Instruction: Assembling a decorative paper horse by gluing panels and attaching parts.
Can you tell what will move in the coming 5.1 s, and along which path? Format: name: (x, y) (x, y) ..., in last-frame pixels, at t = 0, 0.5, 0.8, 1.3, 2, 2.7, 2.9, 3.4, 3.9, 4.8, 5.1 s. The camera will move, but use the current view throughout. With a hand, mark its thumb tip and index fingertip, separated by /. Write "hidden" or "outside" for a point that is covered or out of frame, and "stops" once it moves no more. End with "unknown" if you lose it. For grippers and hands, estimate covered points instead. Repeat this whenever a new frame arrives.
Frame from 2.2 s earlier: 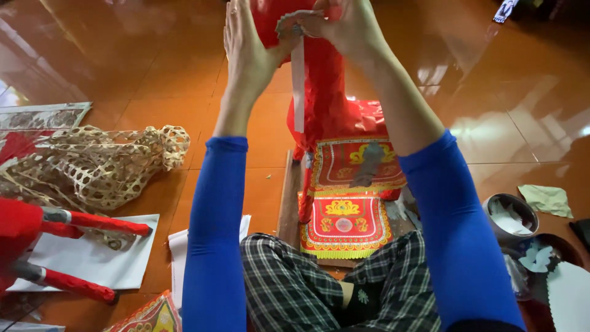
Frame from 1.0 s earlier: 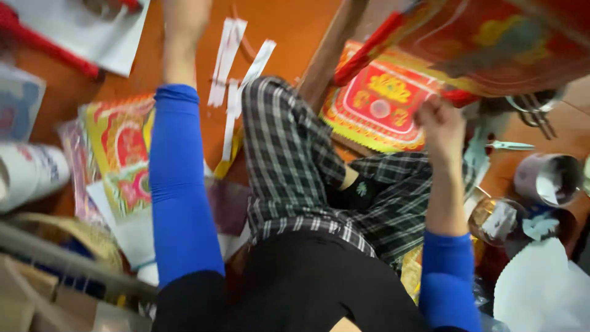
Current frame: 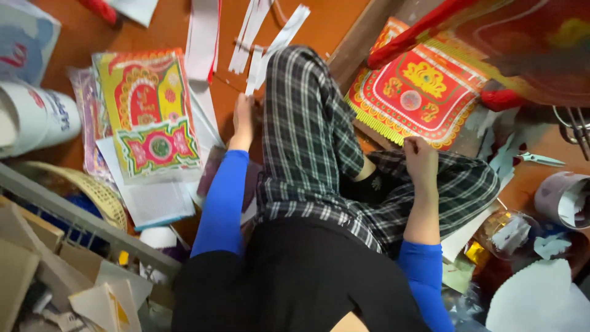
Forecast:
yellow fringed paper mane: (248, 98) (244, 72) (320, 109) (378, 130) (380, 126) (380, 130) (399, 141) (427, 152) (402, 162) (417, 129) (377, 110)
yellow paper strip: hidden hidden hidden hidden hidden hidden (304, 87) (249, 129) (213, 157) stops
left hand: (255, 92)/(254, 101) (239, 79)/(240, 68) (357, 127)/(368, 110) (379, 134)/(375, 124) (389, 125)/(386, 130) (369, 119)/(380, 117) (280, 61)/(289, 63) (238, 119)/(233, 99) (397, 146)/(404, 141) (386, 146)/(382, 140) (374, 124)/(372, 115)
right hand: (407, 141)/(406, 139) (395, 143)/(396, 144) (368, 123)/(368, 108) (392, 135)/(386, 130) (371, 147)/(379, 143) (377, 142)/(379, 141) (409, 156)/(411, 139) (419, 153)/(427, 155) (419, 152)/(429, 146) (453, 129)/(467, 129) (559, 147)/(556, 147)

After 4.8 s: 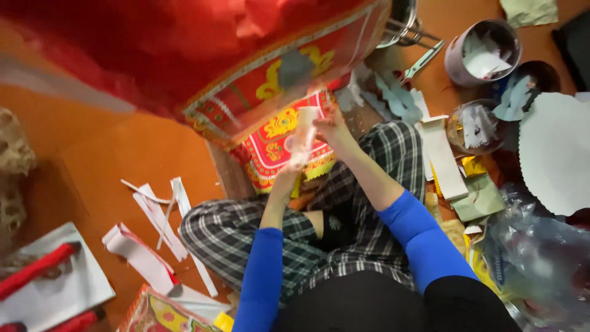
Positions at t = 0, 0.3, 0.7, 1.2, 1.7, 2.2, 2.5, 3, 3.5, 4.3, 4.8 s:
yellow fringed paper mane: (302, 143) (276, 155) (282, 151) (282, 152) (284, 138) (285, 136) (285, 139) (283, 143) (281, 141) (279, 145) (287, 146)
dark glue stick: (413, 37) (389, 36) (368, 56) (379, 74) (305, 146) (274, 121) (291, 157) (304, 182) (287, 159) (260, 135) (286, 120)
left hand: (304, 171)/(300, 167) (285, 164)/(279, 158) (289, 163)/(283, 157) (291, 161)/(284, 158) (296, 160)/(288, 150) (294, 162)/(292, 155) (292, 164)/(292, 157) (291, 164)/(287, 154) (286, 154)/(285, 155) (291, 157)/(294, 161) (291, 157)/(291, 157)
right hand: (315, 121)/(322, 108) (380, 47)/(378, 50) (372, 70)/(373, 60) (386, 83)/(381, 80) (329, 160)/(321, 149) (297, 132)/(296, 132) (319, 173)/(308, 157) (340, 201)/(323, 185) (319, 175)/(305, 161) (285, 146)/(282, 144) (302, 137)/(294, 125)

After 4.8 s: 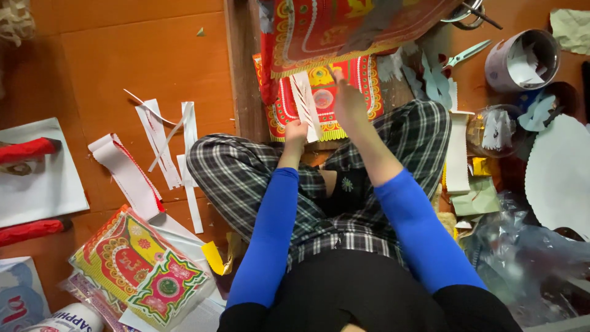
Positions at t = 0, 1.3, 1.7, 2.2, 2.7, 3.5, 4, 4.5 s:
yellow fringed paper mane: (305, 105) (299, 95) (299, 107) (304, 113) (311, 123) (334, 108) (330, 105) (321, 108)
dark glue stick: (334, 74) (440, 83) (453, 58) (472, 22) (472, 22) (472, 22) (472, 22) hidden
left hand: (306, 118)/(306, 118) (309, 110)/(303, 109) (306, 122)/(307, 114) (294, 132)/(294, 113) (286, 150)/(287, 131) (299, 125)/(295, 106) (285, 119)/(284, 109) (271, 124)/(270, 114)
right hand: (340, 97)/(333, 83) (442, 121)/(441, 108) (421, 52)/(430, 46) (339, 145)/(340, 144) (369, 131)/(371, 123) (388, 97)/(386, 89) (378, 94)/(377, 87) (377, 96)/(375, 91)

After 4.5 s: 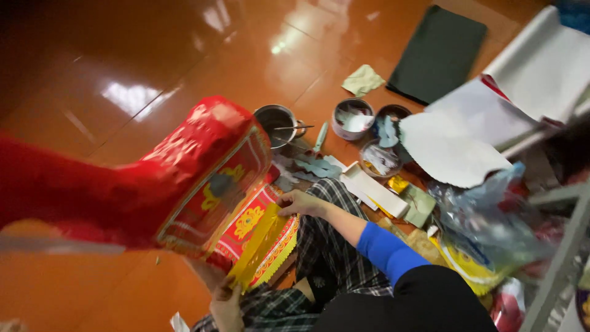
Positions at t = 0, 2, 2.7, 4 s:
yellow fringed paper mane: (257, 246) outside outside (39, 108)
left hand: (237, 284)/(232, 277) outside outside outside

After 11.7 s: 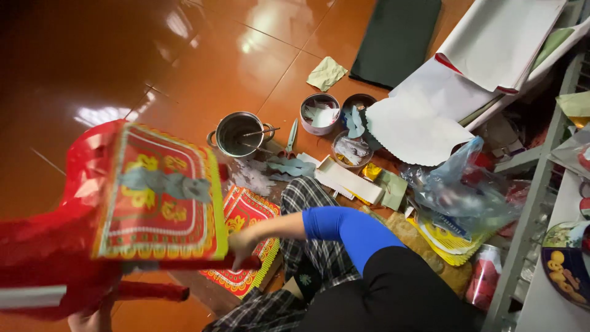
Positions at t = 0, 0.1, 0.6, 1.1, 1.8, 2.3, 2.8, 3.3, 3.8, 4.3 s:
red paper horse: (83, 235) (72, 230) (64, 230) (159, 205) (162, 183) (146, 200) (133, 199) stops
dark glue stick: (259, 148) (259, 148) (259, 148) hidden hidden (254, 135) (251, 155) (257, 123) (174, 107) (167, 104)
left hand: (110, 296)/(99, 274) (115, 299)/(100, 280) (191, 224)/(158, 229) (229, 281)/(231, 283) (217, 263)/(208, 270) (202, 291)/(186, 295) (199, 288)/(195, 289) (210, 270)/(193, 277) (202, 273)/(196, 280) (203, 270)/(193, 278)
right hand: (238, 270)/(230, 261) (238, 248)/(228, 242) (209, 256)/(187, 221) (251, 197)/(240, 184) (244, 184)/(238, 166) (263, 145)/(261, 141) (264, 162)/(261, 159) (271, 154)/(271, 149) (212, 153)/(199, 141) (208, 151)/(201, 143)

